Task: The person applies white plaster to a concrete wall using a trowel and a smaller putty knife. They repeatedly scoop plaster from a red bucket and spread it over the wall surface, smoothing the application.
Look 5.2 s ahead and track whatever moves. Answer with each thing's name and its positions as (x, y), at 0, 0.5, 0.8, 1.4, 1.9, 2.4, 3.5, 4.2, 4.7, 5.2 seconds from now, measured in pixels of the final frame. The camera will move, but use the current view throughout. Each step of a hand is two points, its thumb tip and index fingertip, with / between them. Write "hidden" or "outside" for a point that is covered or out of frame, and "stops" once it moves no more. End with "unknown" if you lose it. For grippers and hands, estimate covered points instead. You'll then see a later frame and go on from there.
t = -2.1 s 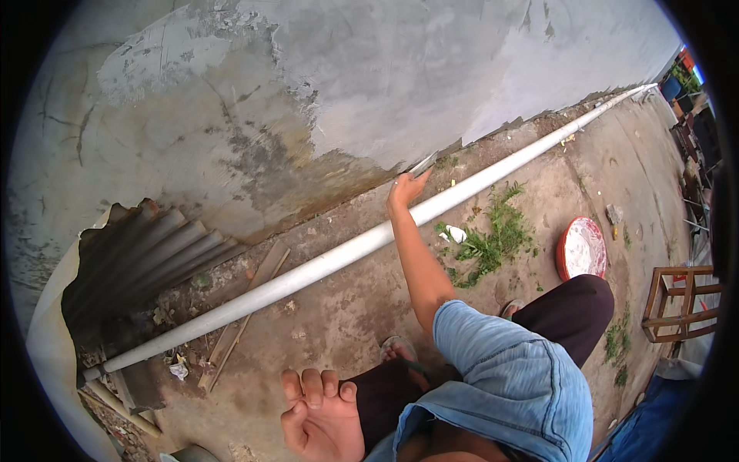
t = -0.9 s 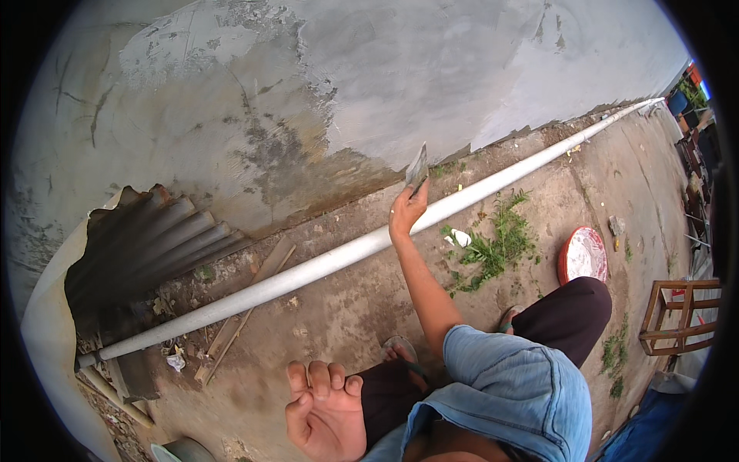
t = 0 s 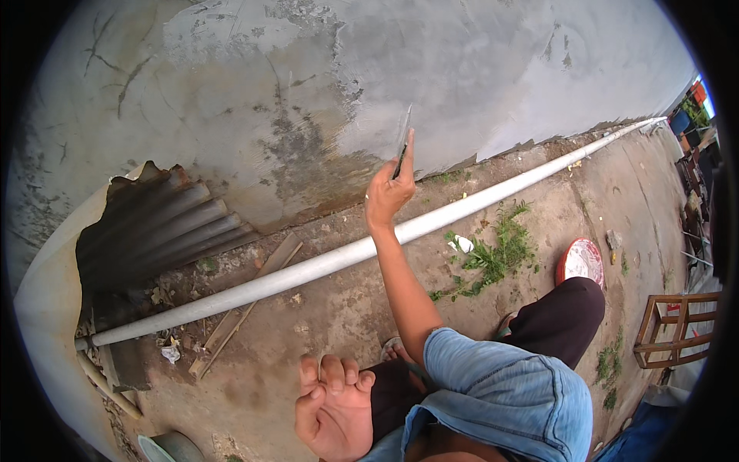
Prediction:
wide rectangular metal trowel with green grip: (403, 141) (342, 118) (278, 141) (297, 121) (349, 125) (328, 234) (451, 228) (485, 237) (528, 263) (561, 251)
narrow putty knife with teal handle: hidden hidden hidden hidden hidden (604, 327) hidden (568, 298) (587, 279) (572, 303)
left hand: (317, 394)/(310, 375) (297, 387)/(291, 369) (280, 387)/(275, 369) (299, 379)/(295, 357) (313, 385)/(306, 368) (311, 373)/(302, 348) (452, 255)/(443, 242) (486, 230)/(471, 226) (531, 262)/(520, 252) (562, 254)/(556, 248)
right hand: (386, 163)/(403, 133) (338, 148)/(352, 110) (273, 165)/(266, 132) (287, 152)/(286, 116) (332, 155)/(338, 122) (340, 237)/(337, 216) (563, 251)/(564, 245) (570, 304)/(574, 303) (585, 294)/(588, 290) (572, 315)/(568, 312)

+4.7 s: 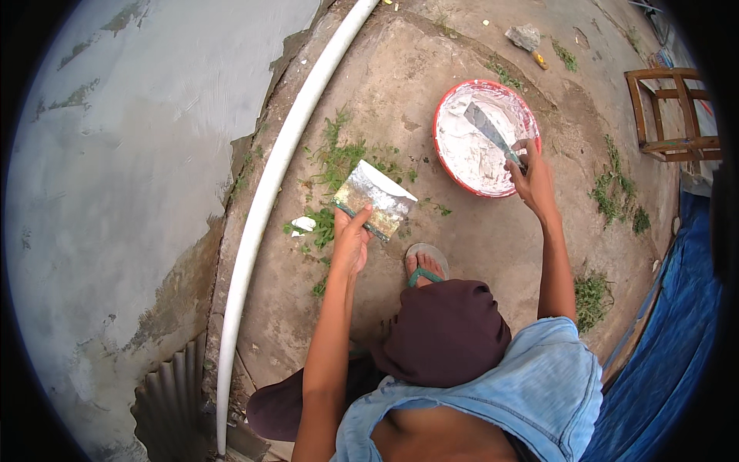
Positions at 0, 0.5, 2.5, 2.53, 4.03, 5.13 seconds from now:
wide rectangular metal trowel with green grip: (374, 200) (409, 149) (444, 179) (445, 178) (387, 174) (440, 153)
narrow putty knife with teal handle: (495, 137) (483, 197) (490, 186) (492, 182) (489, 133) (512, 162)
left hand: (370, 204)/(359, 190) (408, 159)/(401, 148) (433, 183)/(433, 160) (433, 183)/(432, 161) (381, 177)/(366, 159) (425, 149)/(429, 145)
right hand: (504, 163)/(508, 150) (493, 212)/(490, 204) (492, 194)/(489, 185) (498, 188)/(494, 179) (499, 143)/(504, 137) (517, 179)/(518, 167)

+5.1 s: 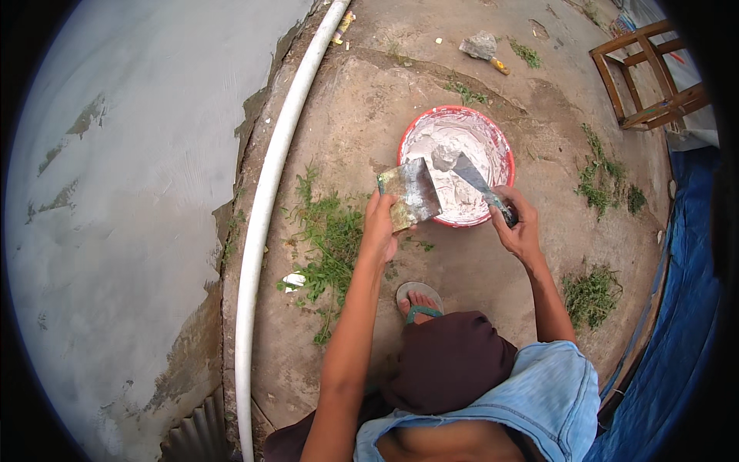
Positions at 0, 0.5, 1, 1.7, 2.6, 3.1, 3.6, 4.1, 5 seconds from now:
wide rectangular metal trowel with green grip: (410, 194) (435, 190) (430, 186) (397, 173) (269, 253) (208, 283) (234, 304) (231, 293) (209, 335)
narrow putty knife with teal handle: (484, 188) (482, 196) (484, 198) (498, 196) (482, 219) stops
left hand: (394, 194)/(399, 187) (418, 187)/(425, 172) (411, 181)/(415, 159) (381, 176)/(382, 153) (285, 270)/(286, 263) (260, 437)/(246, 422) outside outside outside
right hand: (492, 205)/(491, 193) (497, 217)/(494, 203) (503, 219)/(499, 203) (512, 223)/(512, 205) (287, 260)/(283, 272) (217, 289)/(212, 277) (237, 311)/(242, 303) (231, 298)/(231, 291) (216, 345)/(213, 331)

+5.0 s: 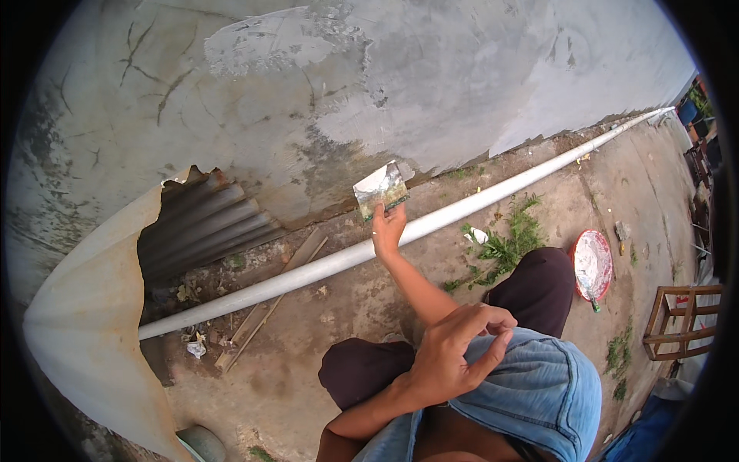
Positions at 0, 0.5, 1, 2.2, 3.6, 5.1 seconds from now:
wide rectangular metal trowel with green grip: (381, 191) (397, 180) (387, 184) (418, 191) (433, 180) (364, 169)
left hand: (507, 334)/(507, 321) (507, 333)/(509, 320) (503, 329)/(504, 315) (504, 314)/(505, 301) (508, 313)/(508, 297) (474, 333)/(481, 318)
right hand: (377, 203)/(385, 193) (400, 187)/(401, 180) (385, 198)/(387, 195) (417, 191)/(427, 189) (431, 180)/(440, 176) (343, 173)/(371, 157)

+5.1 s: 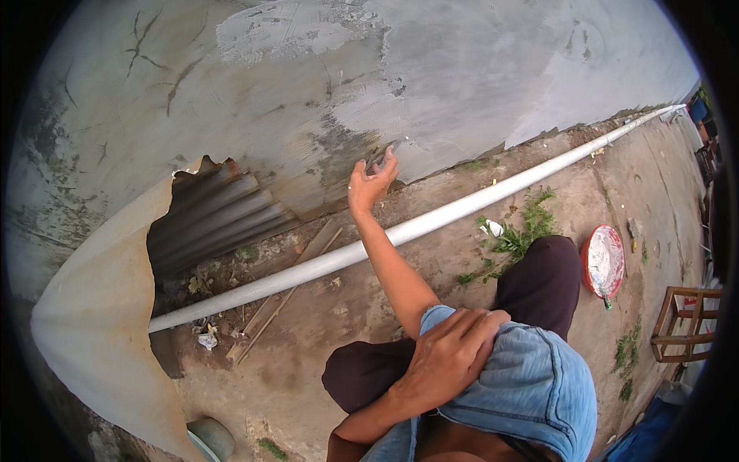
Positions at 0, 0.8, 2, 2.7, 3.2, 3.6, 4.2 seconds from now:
wide rectangular metal trowel with green grip: (382, 159) (432, 168) (421, 151) (407, 175) (422, 181) (439, 143) (449, 180)
right hand: (361, 163)/(390, 147) (432, 167)/(444, 160) (408, 159)/(429, 148) (412, 174)/(424, 171) (424, 185)/(429, 176) (440, 134)/(448, 137) (455, 178)/(469, 174)

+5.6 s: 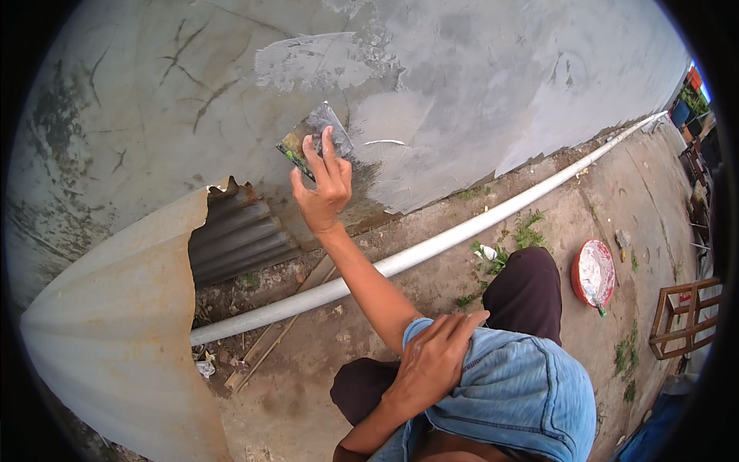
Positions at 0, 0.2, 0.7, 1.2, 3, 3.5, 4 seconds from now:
wide rectangular metal trowel with green grip: (315, 141) (317, 176) (365, 128) (437, 172) (317, 193) (308, 209) (311, 205)
left hand: (464, 336)/(483, 310) (482, 335)/(492, 313) (475, 335)/(486, 312) (490, 340)/(490, 318) (426, 352)/(437, 316) (432, 348)/(440, 313) (438, 352)/(447, 318)
right hand: (304, 169)/(310, 138) (330, 189)/(334, 169) (350, 153)/(359, 137) (423, 183)/(431, 186) (299, 216)/(308, 202) (305, 228)/(300, 210) (306, 221)/(302, 204)

